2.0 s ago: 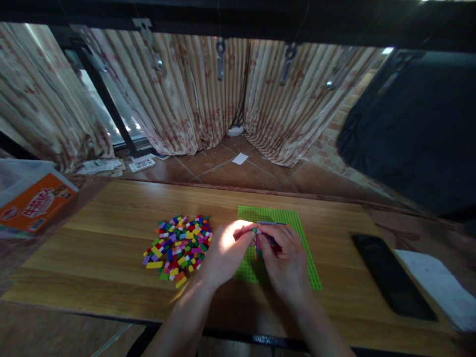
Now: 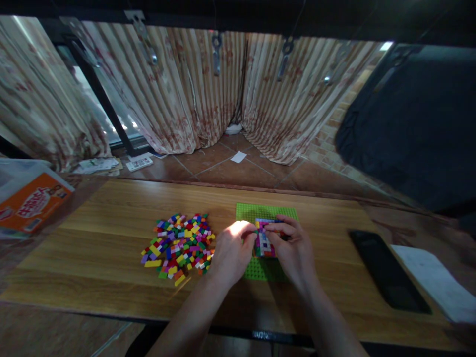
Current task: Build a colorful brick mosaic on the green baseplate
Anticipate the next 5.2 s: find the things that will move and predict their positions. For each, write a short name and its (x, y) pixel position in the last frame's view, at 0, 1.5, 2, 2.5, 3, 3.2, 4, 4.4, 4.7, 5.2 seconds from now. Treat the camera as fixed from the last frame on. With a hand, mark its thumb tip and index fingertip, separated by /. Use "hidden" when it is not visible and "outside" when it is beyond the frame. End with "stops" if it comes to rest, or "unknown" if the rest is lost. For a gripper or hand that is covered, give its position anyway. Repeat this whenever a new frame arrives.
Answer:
small pale pink brick: hidden hidden hidden hidden (215, 253) (216, 253) (238, 230) (251, 231) hidden hidden
left hand: (253, 234)/(260, 235) (258, 231)/(261, 232) (253, 229)/(257, 230) (204, 209)/(208, 208) (201, 212)/(206, 213) (203, 214)/(209, 215) (240, 233)/(242, 233) (252, 233)/(253, 233) (255, 230)/(257, 233) (256, 229)/(262, 231)
right hand: (268, 229)/(266, 229) (267, 226)/(267, 226) (269, 224)/(269, 225) (231, 251)/(219, 247) (219, 255)/(210, 256) (220, 253)/(214, 259) (242, 236)/(236, 238) (253, 235)/(249, 231) (278, 228)/(272, 224) (289, 227)/(283, 223)

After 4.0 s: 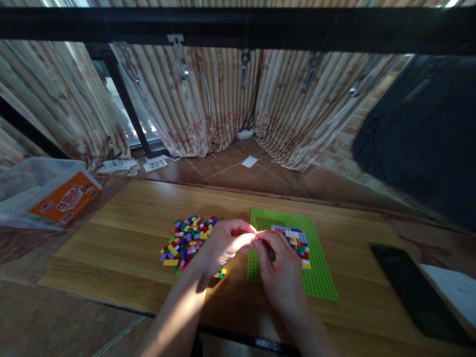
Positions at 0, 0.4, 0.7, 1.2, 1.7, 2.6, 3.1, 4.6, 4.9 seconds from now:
small pale pink brick: (256, 235) (268, 237) hidden hidden hidden hidden hidden hidden hidden
small dark green brick: hidden hidden hidden hidden hidden hidden hidden (237, 241) (246, 238)
left hand: (258, 238)/(260, 238) (269, 239)/(270, 239) (272, 236)/(274, 240) (273, 235)/(279, 238) (274, 238)/(274, 235) (274, 236)/(271, 229) (223, 205)/(220, 203) (224, 224)/(229, 227) (245, 237)/(251, 237)
right hand: (259, 242)/(253, 243) (271, 241)/(266, 237) (297, 236)/(290, 231) (309, 235)/(301, 231) (286, 232)/(288, 223) (281, 230)/(283, 223) (289, 237)/(283, 231) (244, 246)/(237, 240) (251, 242)/(244, 241)

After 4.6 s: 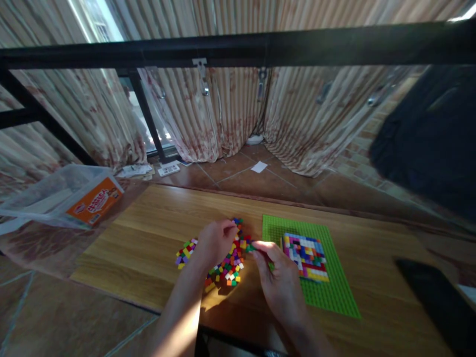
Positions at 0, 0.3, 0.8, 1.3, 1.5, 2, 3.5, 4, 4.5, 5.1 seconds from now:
small dark green brick: (251, 248) (260, 245) (281, 238) (312, 243) (302, 250) (299, 249) hidden hidden hidden hidden
left hand: (238, 230)/(242, 232) (259, 244)/(265, 244) (259, 239)/(264, 235) (267, 239)/(274, 238) (273, 244)/(279, 242) (276, 247)/(280, 246) (291, 252)/(299, 241) (291, 249)/(298, 237) (291, 248)/(298, 238) (269, 235)/(276, 224)
right hand: (258, 253)/(251, 246) (265, 249)/(258, 248) (285, 242)/(279, 234) (315, 248)/(309, 244) (307, 251)/(301, 246) (303, 251)/(298, 247) (313, 246)/(308, 239) (309, 245)/(306, 239) (302, 245)/(302, 237) (316, 240)/(312, 236)

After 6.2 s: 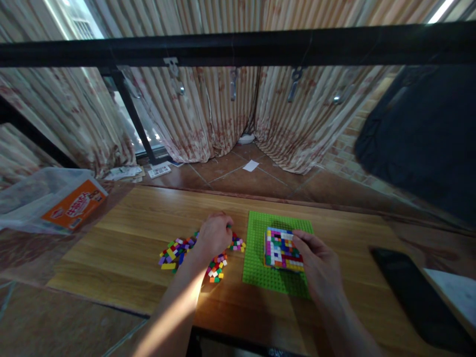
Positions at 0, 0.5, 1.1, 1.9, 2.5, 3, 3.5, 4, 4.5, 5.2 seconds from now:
left hand: (227, 230)/(234, 226) (235, 242)/(243, 245) (245, 247)/(245, 250) (274, 242)/(279, 244) (271, 242)/(276, 243) (271, 242)/(273, 240) (272, 242)/(272, 239) (272, 243)/(272, 238) (242, 234)/(249, 233) (237, 245)/(246, 249)
right hand: (292, 236)/(293, 234) (292, 236)/(292, 235) (292, 237)/(291, 235) (296, 236)/(293, 233) (295, 236)/(292, 233) (290, 237)/(289, 233) (279, 236)/(284, 229) (278, 237)/(282, 227) (290, 232)/(291, 229) (290, 232)/(289, 230)

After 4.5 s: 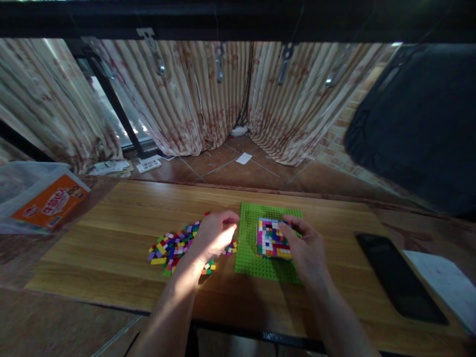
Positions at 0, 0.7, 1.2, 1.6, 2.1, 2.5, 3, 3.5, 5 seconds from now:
left hand: (233, 227)/(240, 225) (228, 237)/(237, 241) (230, 234)/(239, 235) (252, 231)/(260, 229) (256, 233)/(261, 230) (256, 234)/(263, 232) (258, 233)/(264, 232) (258, 234)/(263, 233) (226, 240)/(236, 241)
right hand: (280, 222)/(281, 219) (281, 222)/(280, 220) (282, 223)/(280, 220) (282, 223)/(280, 220) (282, 223)/(280, 221) (281, 224)/(279, 221) (281, 224)/(278, 222) (267, 229)/(271, 221) (281, 225)/(278, 222)

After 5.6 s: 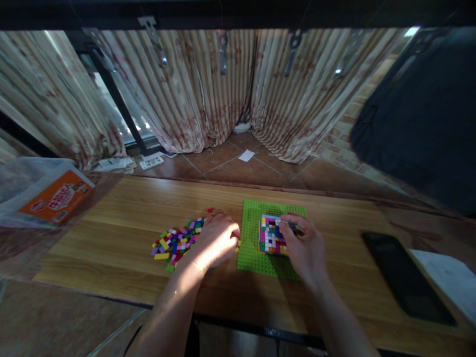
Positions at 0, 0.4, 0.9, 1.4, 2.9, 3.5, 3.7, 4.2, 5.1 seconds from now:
small red brick: (210, 210) (210, 210) (210, 210) (210, 210) (210, 210) (210, 210) hidden hidden (256, 218)
left hand: (233, 238)/(237, 243) (236, 234)/(239, 238) (264, 236)/(269, 240) (275, 235)/(277, 235) (269, 236)/(275, 229) (201, 209)/(204, 206) (209, 211)/(210, 211) (211, 212)/(214, 215) (257, 218)/(255, 212)

